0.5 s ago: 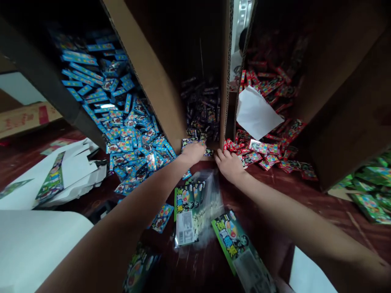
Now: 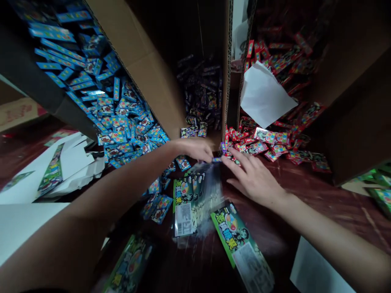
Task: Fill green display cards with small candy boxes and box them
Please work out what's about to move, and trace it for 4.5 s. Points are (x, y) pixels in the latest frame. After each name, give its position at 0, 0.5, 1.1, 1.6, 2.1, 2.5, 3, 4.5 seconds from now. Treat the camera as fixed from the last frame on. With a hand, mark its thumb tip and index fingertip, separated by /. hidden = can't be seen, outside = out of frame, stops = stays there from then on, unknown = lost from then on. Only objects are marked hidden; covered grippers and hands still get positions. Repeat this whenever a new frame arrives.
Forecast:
blue candy box: hidden hidden (240, 195) outside outside outside outside outside
purple candy box: hidden (260, 192) (299, 225) outside outside outside outside outside
right hand: (230, 178)/(220, 159) (261, 200)/(262, 179) (287, 241)/(283, 202) outside outside outside outside outside

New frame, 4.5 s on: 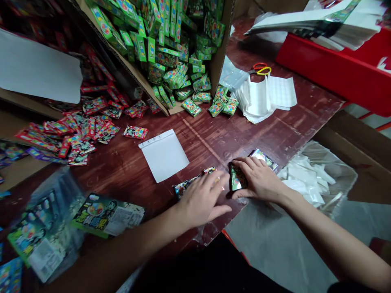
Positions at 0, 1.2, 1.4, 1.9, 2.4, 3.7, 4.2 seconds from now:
green display card in clear sleeve: (109, 217) (126, 231) (134, 234) (141, 236) (151, 229) (156, 222) (152, 223)
blue candy box: (181, 189) (177, 205) (176, 205) (176, 215) (177, 222) hidden hidden
purple candy box: (194, 181) (188, 204) (186, 205) (184, 216) hidden hidden hidden
green candy box: (238, 177) (210, 189) (210, 189) (210, 189) (210, 189) hidden (187, 208)
red candy box: (211, 173) hidden hidden hidden hidden (185, 212) (182, 210)
left hand: (228, 208)/(228, 177) (145, 248)/(148, 207) (152, 252)/(150, 208) (164, 245)/(153, 208) (173, 240)/(165, 204) (178, 231)/(170, 198) (175, 233)/(171, 198)
right hand: (233, 198)/(232, 165) (196, 226)/(178, 192) (189, 221)/(176, 192) (189, 226)/(176, 201) (185, 247)/(167, 201) (189, 242)/(174, 200) (204, 216)/(184, 192)

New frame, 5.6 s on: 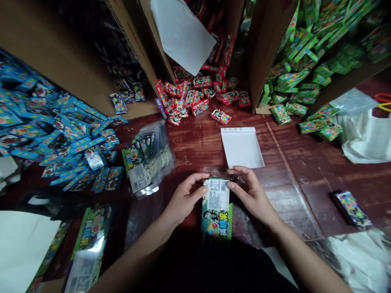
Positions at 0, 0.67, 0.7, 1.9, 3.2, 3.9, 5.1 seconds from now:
green display card in clear sleeve: (217, 208) (216, 208) (216, 207) (223, 194) (224, 205) (216, 212) (209, 212)
left hand: (208, 187)/(209, 177) (210, 182)/(211, 181) (210, 181)/(211, 180) (220, 174)/(221, 176) (220, 182)/(223, 177) (215, 186)/(215, 171) (210, 199)/(203, 179)
right hand: (230, 185)/(229, 172) (225, 184)/(224, 183) (225, 183)/(225, 182) (239, 123)/(233, 119) (230, 179)/(217, 153) (235, 187)/(246, 156) (258, 157)/(254, 134)

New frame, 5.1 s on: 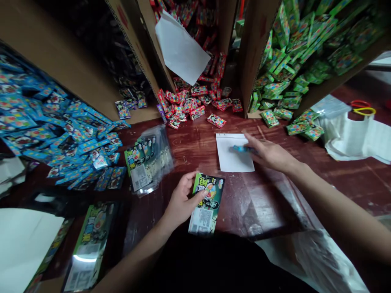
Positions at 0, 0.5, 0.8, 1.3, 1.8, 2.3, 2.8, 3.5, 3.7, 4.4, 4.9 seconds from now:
green display card in clear sleeve: (206, 204) (210, 200) (207, 203) (205, 209) (178, 171) (171, 163) (190, 197) (191, 201) (192, 199) (200, 210) (202, 211)
blue candy box: (242, 150) (218, 173) (215, 175) (209, 178) (201, 181) (196, 177) (198, 166) (209, 180) (226, 158) (223, 167) (209, 178)
green candy box: hidden hidden hidden hidden (153, 156) (145, 143) hidden hidden hidden hidden hidden
left hand: (207, 192)/(200, 176) (212, 193)/(203, 175) (208, 193)/(198, 172) (206, 198)/(197, 181) (184, 193)/(191, 190) (184, 186)/(182, 194) (191, 189)/(185, 168) (198, 191)/(197, 175) (195, 185)/(193, 173) (201, 195)/(202, 178) (202, 197)/(197, 176)
right hand: (250, 155)/(245, 135) (226, 170)/(214, 148) (215, 179)/(205, 155) (217, 188)/(222, 164) (228, 179)/(245, 146) (226, 182)/(236, 156) (226, 185)/(245, 154) (215, 178)/(211, 140) (229, 161)/(237, 137) (226, 166)/(228, 135) (219, 177)/(207, 147)

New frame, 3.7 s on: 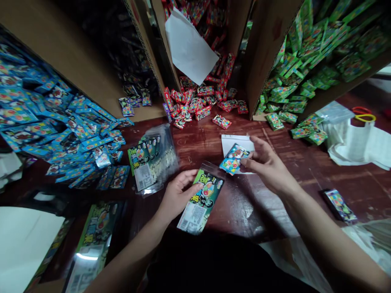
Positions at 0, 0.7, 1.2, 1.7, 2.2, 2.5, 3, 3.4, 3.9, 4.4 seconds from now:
green display card in clear sleeve: (201, 200) (211, 211) (212, 213) (212, 209) (219, 216) (222, 219) (222, 219) (220, 221) (81, 268) (48, 261)
blue candy box: (235, 159) (235, 169) (220, 179) hidden hidden hidden hidden hidden hidden hidden
green display card in clear sleeve: hidden hidden hidden hidden hidden hidden hidden hidden (140, 170) (152, 169)
left hand: (203, 185)/(201, 173) (209, 196)/(210, 179) (211, 198)/(205, 177) (207, 194)/(196, 176) (207, 187)/(208, 180) (214, 187)/(214, 187) (215, 193)/(216, 191) (217, 191)/(218, 190) (101, 202)/(109, 199) (121, 187)/(137, 185)
right hand: (240, 162)/(246, 139) (238, 167)/(240, 137) (230, 178)/(219, 148) (224, 186)/(231, 156) (233, 190)/(247, 161) (230, 188)/(240, 158) (240, 189)/(237, 174) (226, 193)/(223, 183) (165, 188)/(157, 164) (177, 191)/(166, 188)

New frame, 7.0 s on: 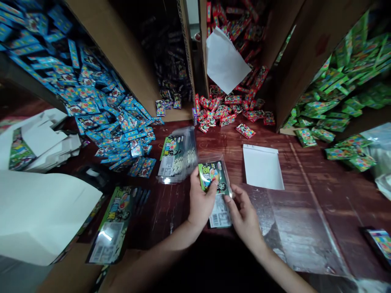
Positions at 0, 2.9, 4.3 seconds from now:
green display card in clear sleeve: (215, 192) (203, 192) (203, 192)
handful of purple candy boxes: hidden (157, 72) (198, 141)
left hand: (218, 180)/(204, 168) (170, 88)/(166, 67) (151, 157)/(164, 151)
right hand: (226, 199)/(227, 186) (221, 175)/(217, 176) (268, 209)/(279, 203)

